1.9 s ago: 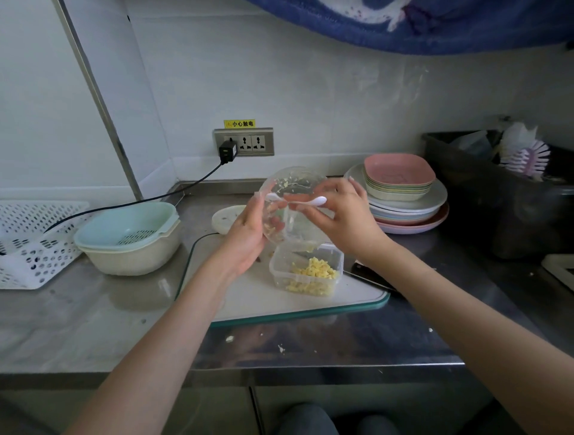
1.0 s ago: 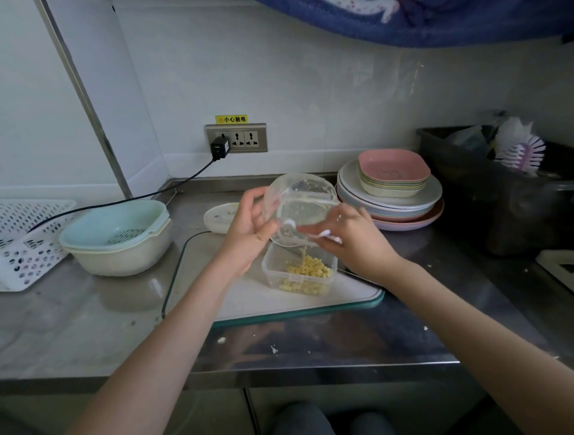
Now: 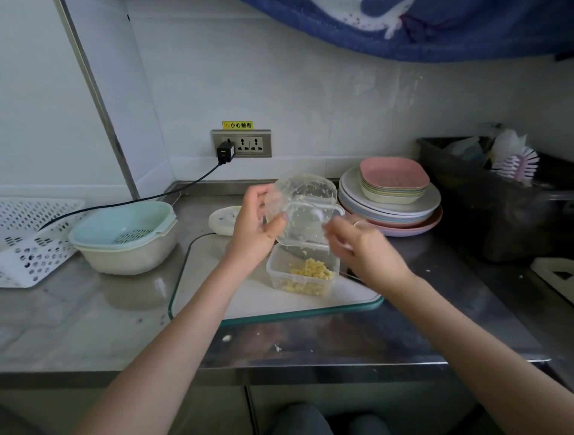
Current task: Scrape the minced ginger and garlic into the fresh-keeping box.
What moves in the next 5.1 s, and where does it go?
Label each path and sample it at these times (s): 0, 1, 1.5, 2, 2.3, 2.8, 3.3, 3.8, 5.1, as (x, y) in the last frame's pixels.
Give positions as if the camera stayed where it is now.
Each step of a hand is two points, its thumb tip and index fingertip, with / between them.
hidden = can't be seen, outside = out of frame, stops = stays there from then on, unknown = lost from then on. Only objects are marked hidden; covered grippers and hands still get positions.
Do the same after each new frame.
small white plastic spoon: (326, 228) (310, 228) (316, 231) (312, 226) (321, 215) (324, 217) (307, 236) (327, 203) (341, 235)
left hand: (289, 212)/(276, 188) (284, 212)/(274, 191) (278, 209)/(269, 194) (278, 206)/(268, 193) (277, 204)/(269, 193) (278, 202)/(269, 192) (279, 199)/(273, 189) (287, 208)/(273, 196) (279, 210)/(265, 195)
right hand: (331, 240)/(333, 239) (314, 239)/(320, 239) (313, 235)/(317, 234) (315, 234)/(316, 231) (322, 224)/(322, 222) (326, 226)/(326, 223) (306, 245)/(306, 239) (333, 217)/(332, 213) (337, 235)/(342, 235)

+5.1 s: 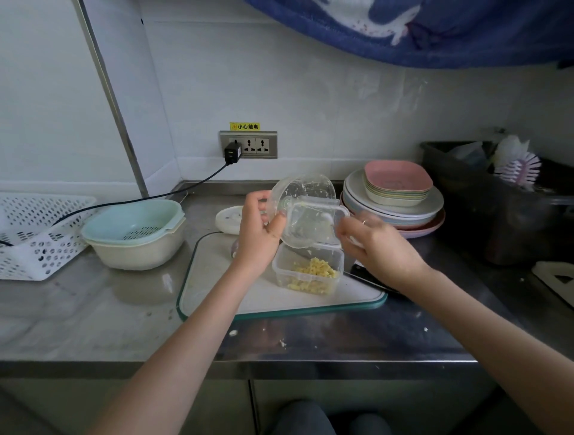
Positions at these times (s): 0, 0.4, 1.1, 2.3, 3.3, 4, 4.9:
small white plastic spoon: (345, 235) (331, 247) (342, 251) (323, 250) (319, 197) (307, 234) (331, 255)
left hand: (286, 209)/(272, 195) (288, 210)/(277, 194) (281, 207)/(269, 189) (283, 212)/(279, 198) (273, 200)/(282, 199) (278, 223)/(275, 189) (298, 228)/(281, 199)
right hand: (342, 235)/(346, 235) (332, 253)/(335, 252) (340, 257)/(337, 249) (320, 258)/(326, 264) (316, 192)/(315, 192) (305, 232)/(303, 228) (329, 254)/(326, 248)

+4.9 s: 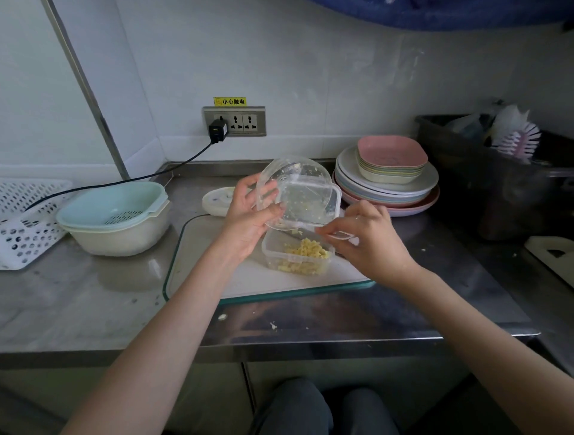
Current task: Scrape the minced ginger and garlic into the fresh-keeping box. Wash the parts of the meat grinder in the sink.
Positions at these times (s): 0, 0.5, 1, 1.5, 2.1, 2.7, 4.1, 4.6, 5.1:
clear plastic grinder bowl: (292, 194) (296, 191) (245, 195) (192, 240) (188, 249) (180, 249) (180, 249) (180, 249) (172, 248)
small white plastic spoon: (323, 235) (324, 231) (314, 210) (231, 217) (197, 253) stops
clear fresh-keeping box with hinged lid: (299, 252) (299, 252) (299, 252) (299, 252) (299, 252) (302, 250) (377, 207) (383, 220) (397, 225)
left hand: (287, 208)/(269, 178) (293, 208)/(270, 178) (232, 192)/(221, 197) (157, 217)/(170, 232) (150, 228)/(132, 228) (297, 273)/(274, 223) (291, 264)/(290, 225) (272, 262)/(286, 247) (209, 262)/(215, 248)
right hand: (320, 235)/(317, 228) (316, 235)/(314, 231) (312, 210)/(312, 209) (223, 200)/(244, 216) (290, 217)/(276, 200) (332, 219)/(335, 203) (363, 220)/(374, 192) (390, 226)/(383, 214) (400, 240)/(394, 222)

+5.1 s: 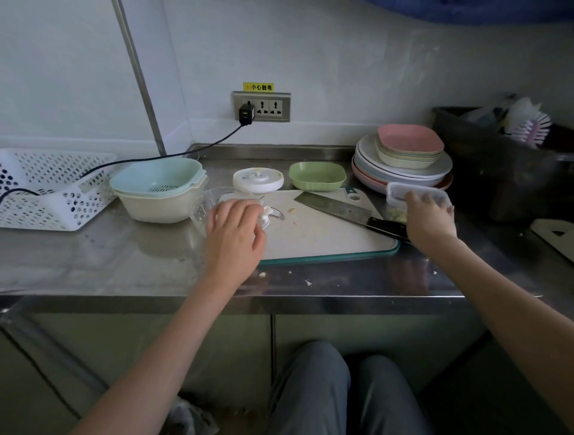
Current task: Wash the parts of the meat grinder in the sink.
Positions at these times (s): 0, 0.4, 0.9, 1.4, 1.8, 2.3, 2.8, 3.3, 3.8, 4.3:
clear plastic grinder bowl: (220, 213) (230, 216) (242, 209) (230, 209) (233, 211) (239, 209) (239, 208) (280, 207) outside outside
small white plastic spoon: (238, 222) (237, 224) (255, 221) (315, 216) (316, 218) (318, 220) (318, 220) (318, 220) (318, 220) hidden
grinder blade with white shaft: (268, 215) (268, 215) (268, 215) (268, 215) (274, 203) (235, 210) (236, 208) (279, 213) outside outside
round white grinder lid: (258, 179) (258, 179) (258, 179) (258, 179) (258, 179) (258, 179) (258, 178) (285, 173) outside hidden
left hand: (254, 225)/(258, 214) (247, 240)/(232, 229) (254, 240)/(238, 232) (243, 229)/(223, 226) (248, 230)/(226, 224) (252, 229)/(232, 223) (251, 227)/(231, 222) (295, 230)/(271, 220) outside outside
right hand: (418, 216)/(412, 200) (371, 184)/(381, 164) (249, 220)/(249, 217) (339, 228)/(315, 218) (280, 197)/(277, 194) (266, 157)/(267, 151) (260, 169)/(266, 173) (298, 161)/(301, 165) outside unknown

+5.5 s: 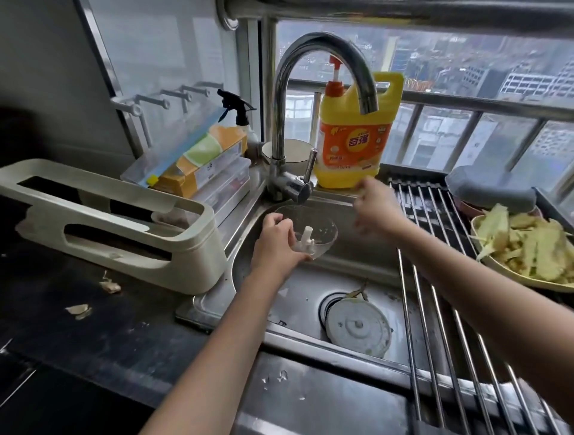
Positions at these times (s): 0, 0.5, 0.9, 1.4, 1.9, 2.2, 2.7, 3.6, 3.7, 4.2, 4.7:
clear plastic grinder bowl: (305, 231) (320, 238) (320, 246) (318, 240) (298, 297) (300, 302) (300, 283) (291, 271) stops
grinder blade with white shaft: (306, 239) (319, 244) (318, 253) (316, 248) (311, 283) (308, 303) hidden hidden hidden hidden hidden
round white grinder lid: (358, 326) (358, 326) (358, 326) (358, 326) (358, 326) (357, 325) (345, 257) (351, 224) (345, 223) (354, 236) (354, 223)
chrome faucet lever: (310, 167) (310, 167) (310, 167) (314, 182) stops
left hand: (311, 256)/(291, 245) (317, 266)/(301, 249) (318, 274)/(301, 255) (317, 267)/(299, 252) (301, 310)/(290, 290) (288, 311)/(285, 292) (293, 262)/(286, 265) (352, 230)/(333, 219) (349, 226)/(327, 219) (350, 218)/(336, 207) (351, 209)/(332, 208)
right hand: (357, 197)/(350, 192) (324, 226)/(332, 237) (314, 174)/(314, 158) (319, 178)/(312, 185) (350, 300)/(363, 287) (321, 333)/(330, 299) (340, 237)/(357, 237) (359, 196)/(371, 209) (343, 203)/(362, 199) (356, 194)/(366, 208) (390, 197)/(375, 211)

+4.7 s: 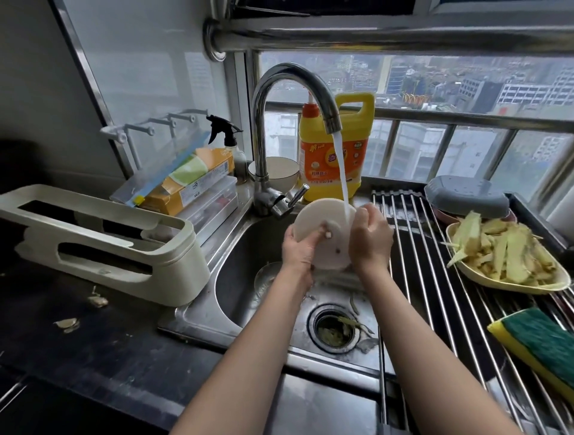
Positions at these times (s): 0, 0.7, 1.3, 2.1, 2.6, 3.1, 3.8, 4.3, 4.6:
round white grinder lid: (327, 234) (336, 228) (334, 228) (324, 235) (333, 231) (318, 246) (328, 231) (334, 222) (328, 231)
left hand: (329, 221)/(312, 221) (327, 207)/(329, 224) (322, 200)/(326, 218) (300, 210)/(307, 225) (303, 219)/(340, 234) (306, 212)/(321, 208) (293, 219)/(320, 227) (309, 219)/(331, 225) (319, 211)/(332, 221)
right hand: (362, 209)/(351, 222) (363, 203)/(366, 217) (359, 198)/(355, 200) (356, 205)/(353, 211) (339, 211)/(345, 214) (325, 213)/(308, 227) (347, 201)/(354, 215) (365, 212)/(359, 211) (332, 209)/(350, 201)

